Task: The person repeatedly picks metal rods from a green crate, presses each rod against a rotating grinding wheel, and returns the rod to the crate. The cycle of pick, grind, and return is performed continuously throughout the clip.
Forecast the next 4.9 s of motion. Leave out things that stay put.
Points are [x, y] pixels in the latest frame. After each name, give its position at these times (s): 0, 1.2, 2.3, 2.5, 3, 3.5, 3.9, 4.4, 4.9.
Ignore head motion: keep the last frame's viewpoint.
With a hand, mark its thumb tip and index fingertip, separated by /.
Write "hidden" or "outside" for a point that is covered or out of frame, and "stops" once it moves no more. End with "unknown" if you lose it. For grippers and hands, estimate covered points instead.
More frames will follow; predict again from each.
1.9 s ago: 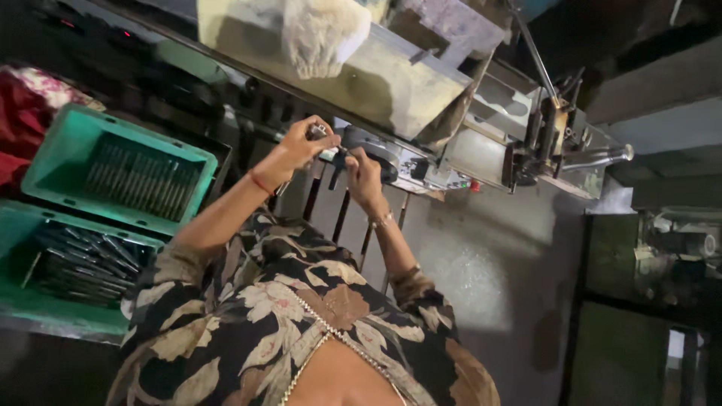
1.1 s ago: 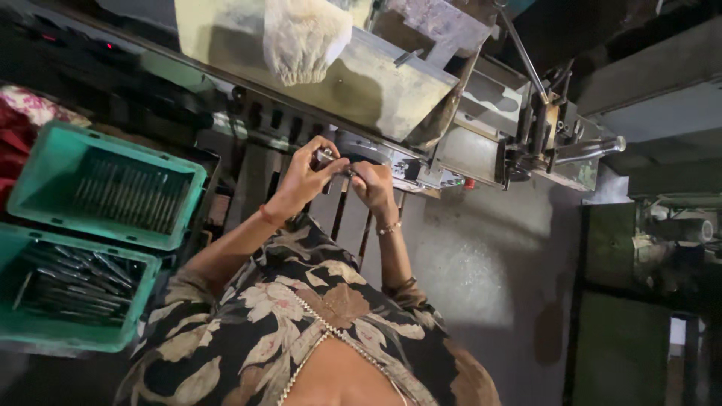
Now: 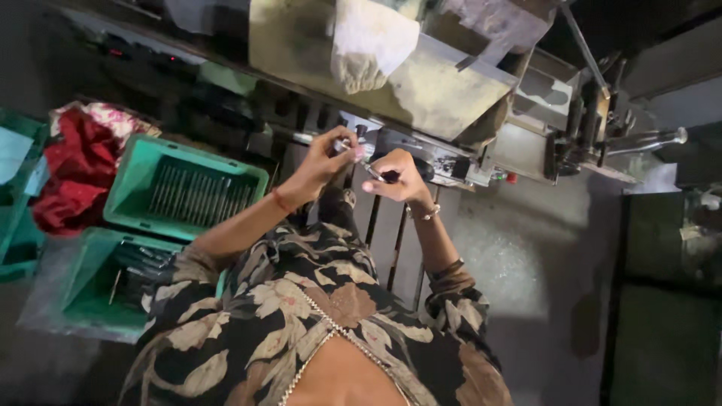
steel rod: [337, 147] outside outside outside outside outside outside outside outside
steel rod: hidden outside outside outside outside outside outside outside [284, 61]
ring-shaped lathe dog clamp: [343, 145] outside outside outside outside outside outside hidden hidden
ring-shaped lathe dog clamp: hidden outside outside outside outside outside outside outside [287, 60]
left hand: [362, 150]/[356, 149] outside outside outside outside outside outside outside [305, 53]/[289, 64]
right hand: [363, 181]/[384, 184] [604, 71]/[601, 91] [615, 67]/[603, 82] [617, 67]/[601, 84] [617, 65]/[601, 83] [602, 82]/[592, 96] [605, 78]/[606, 88] [487, 175]/[478, 179] [450, 150]/[442, 156]

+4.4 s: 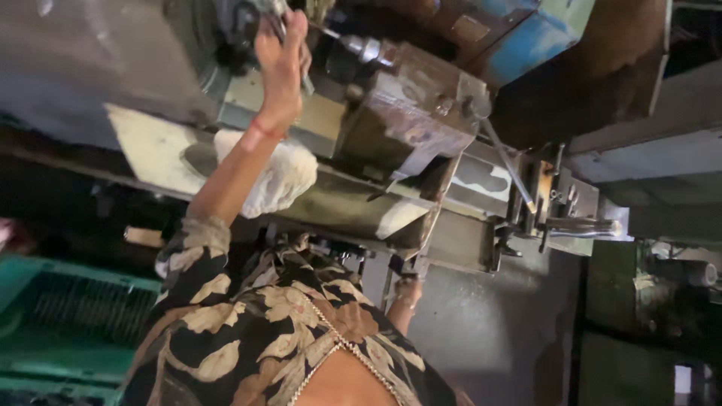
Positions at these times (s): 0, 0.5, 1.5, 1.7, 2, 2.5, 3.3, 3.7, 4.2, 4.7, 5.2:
steel rod: [300, 62] [157, 202] [42, 359] [32, 380] [27, 365] [117, 333] hidden hidden hidden hidden hidden
steel rod: hidden hidden hidden hidden hidden hidden outside outside [122, 350] [132, 359] [86, 403]
ring-shaped lathe dog clamp: [276, 11] [161, 201] [46, 355] [39, 373] [25, 370] [63, 338] [214, 333] [196, 339] [121, 362] [134, 359] [114, 371]
left hand: [298, 23]/[290, 35] [182, 193]/[163, 204] [58, 336]/[43, 361] [43, 360]/[33, 371] [27, 345]/[48, 356] [131, 321]/[124, 317] [66, 391]/[33, 395] [46, 403]/[35, 402] [129, 349]/[124, 340] [151, 361]/[136, 343] [114, 398]/[100, 391]
right hand: [424, 267]/[416, 270] [379, 251]/[371, 257] [92, 321]/[93, 332] [76, 335]/[72, 341] [57, 350]/[55, 348] [116, 335]/[115, 323] [241, 330]/[240, 321] [228, 340]/[227, 329] [166, 361]/[163, 348] [179, 356]/[175, 344] [182, 331]/[184, 346]

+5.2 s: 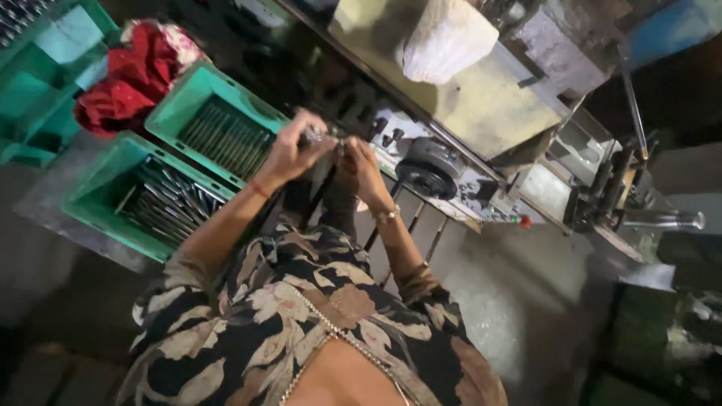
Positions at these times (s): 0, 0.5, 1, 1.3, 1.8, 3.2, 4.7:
steel rod: [309, 135] [320, 140] [317, 119] [320, 167] [313, 178] [356, 151] outside
ring-shaped lathe dog clamp: [315, 135] [323, 141] [319, 124] [334, 137] [330, 140] [360, 151] outside
small metal socket key: hidden [353, 152] [409, 154] [369, 153] [359, 151] [387, 163] hidden
tailstock lever: [634, 108] [634, 108] [634, 108] [634, 108] [634, 108] [634, 108] [614, 111]
left hand: [330, 138]/[319, 133] [344, 142]/[334, 138] [350, 128]/[336, 128] [356, 138]/[346, 139] [346, 139]/[340, 146] [385, 155]/[371, 146] outside
right hand: [351, 140]/[347, 155] [356, 157]/[356, 148] [424, 148]/[402, 154] [371, 160]/[374, 158] [355, 167]/[367, 158] [384, 167]/[388, 160] [645, 132]/[632, 151]

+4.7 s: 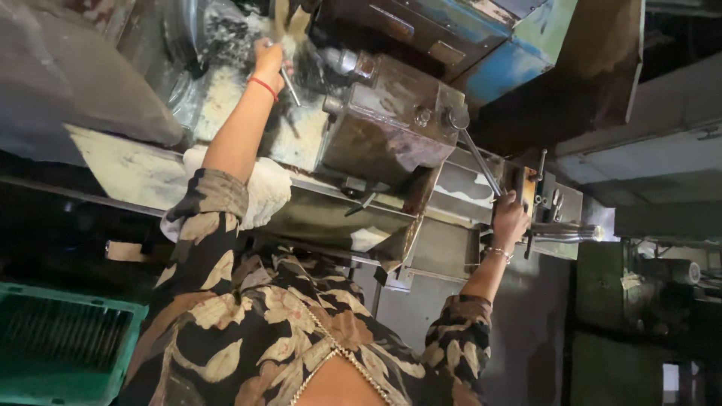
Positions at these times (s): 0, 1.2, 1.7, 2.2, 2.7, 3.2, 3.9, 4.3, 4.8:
steel rod: hidden [303, 42] [281, 49] [275, 41] [275, 39] [209, 125] [111, 253] [75, 296] [49, 355]
steel rod: [287, 82] [307, 39] [283, 45] [280, 36] [282, 36] [298, 46] [298, 46] hidden hidden
ring-shaped lathe dog clamp: hidden [277, 16] [248, 25] [239, 24] [238, 23] [193, 111] [129, 238] [54, 321] [22, 386]
ring-shaped lathe dog clamp: [267, 45] [270, 16] [244, 28] [235, 26] [234, 26] hidden hidden hidden hidden
tailstock lever: [481, 162] [483, 161] [484, 162] [479, 165] [481, 169] [488, 177] stops
left hand: [286, 30]/[274, 18] [308, 10]/outside [285, 17]/[258, 8] [276, 5]/outside outside unknown
right hand: [511, 188]/[508, 203] [524, 187]/[513, 198] [524, 186]/[515, 200] [511, 198]/[504, 212] [502, 206]/[508, 210] [416, 273]/[412, 279] [320, 261]/[319, 257] [102, 297]/[99, 308] [60, 343]/[56, 347]

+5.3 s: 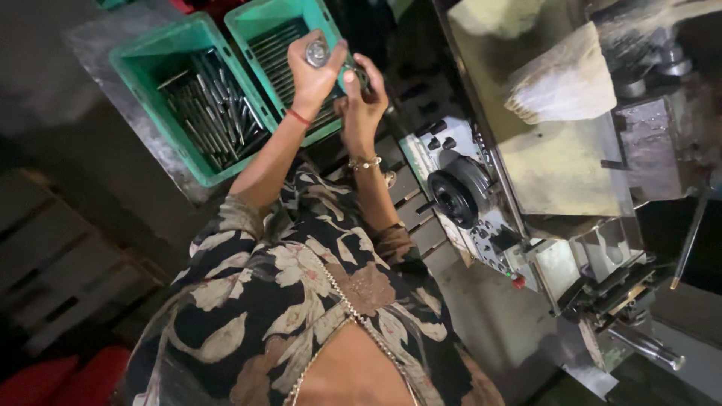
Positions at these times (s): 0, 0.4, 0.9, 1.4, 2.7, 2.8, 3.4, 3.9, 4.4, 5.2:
steel rod: [317, 52] [340, 99] [315, 105] [317, 116] hidden hidden hidden hidden hidden hidden
steel rod: hidden hidden hidden [237, 100] [361, 132] [359, 150] [380, 153] [354, 150] [396, 134] [377, 158]
ring-shaped lathe dog clamp: [319, 53] [365, 38] [437, 127] [421, 153] [390, 108] [392, 109] [384, 151] [390, 121] [398, 134] [414, 136]
small metal socket key: hidden hidden hidden hidden hidden hidden hidden [410, 145] [419, 160] [429, 169]
left hand: [342, 41]/[326, 59] [359, 87]/[353, 89] [325, 101]/[333, 84] [259, 114]/[239, 83] [385, 124]/[393, 96] [387, 124]/[397, 99] [390, 169]/[396, 147] [407, 133]/[397, 133] [420, 148]/[410, 141] [429, 147]/[418, 148]
right hand: [349, 76]/[356, 62] [381, 66]/[385, 59] [443, 149]/[446, 146] [430, 171]/[433, 168] [414, 133]/[411, 125] [415, 136]/[412, 128] [413, 143]/[402, 154] [405, 149]/[413, 146] [413, 163]/[419, 154] [417, 176]/[405, 183]

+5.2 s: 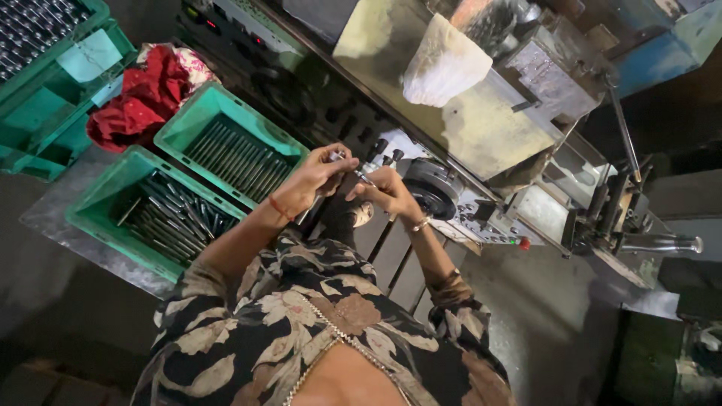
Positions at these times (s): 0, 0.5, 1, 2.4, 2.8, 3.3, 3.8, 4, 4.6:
steel rod: [317, 189] [307, 211] [237, 210] [492, 11] [484, 18] [493, 3] outside outside outside
ring-shaped lathe dog clamp: [338, 158] [316, 179] [220, 192] hidden hidden outside outside outside outside
small metal socket key: [364, 178] [348, 194] [373, 209] hidden hidden hidden hidden hidden hidden
tailstock lever: [625, 133] [625, 133] [625, 133] [613, 126] [612, 130] stops
left hand: [354, 161]/[347, 166] [323, 175]/[322, 179] [217, 173]/[217, 188] outside outside outside outside outside outside
right hand: [357, 188]/[352, 199] [344, 197]/[354, 205] [363, 202]/[372, 214] [639, 148]/[635, 163] [641, 154]/[629, 173] [635, 159]/[625, 173] [645, 155]/[633, 170] stops

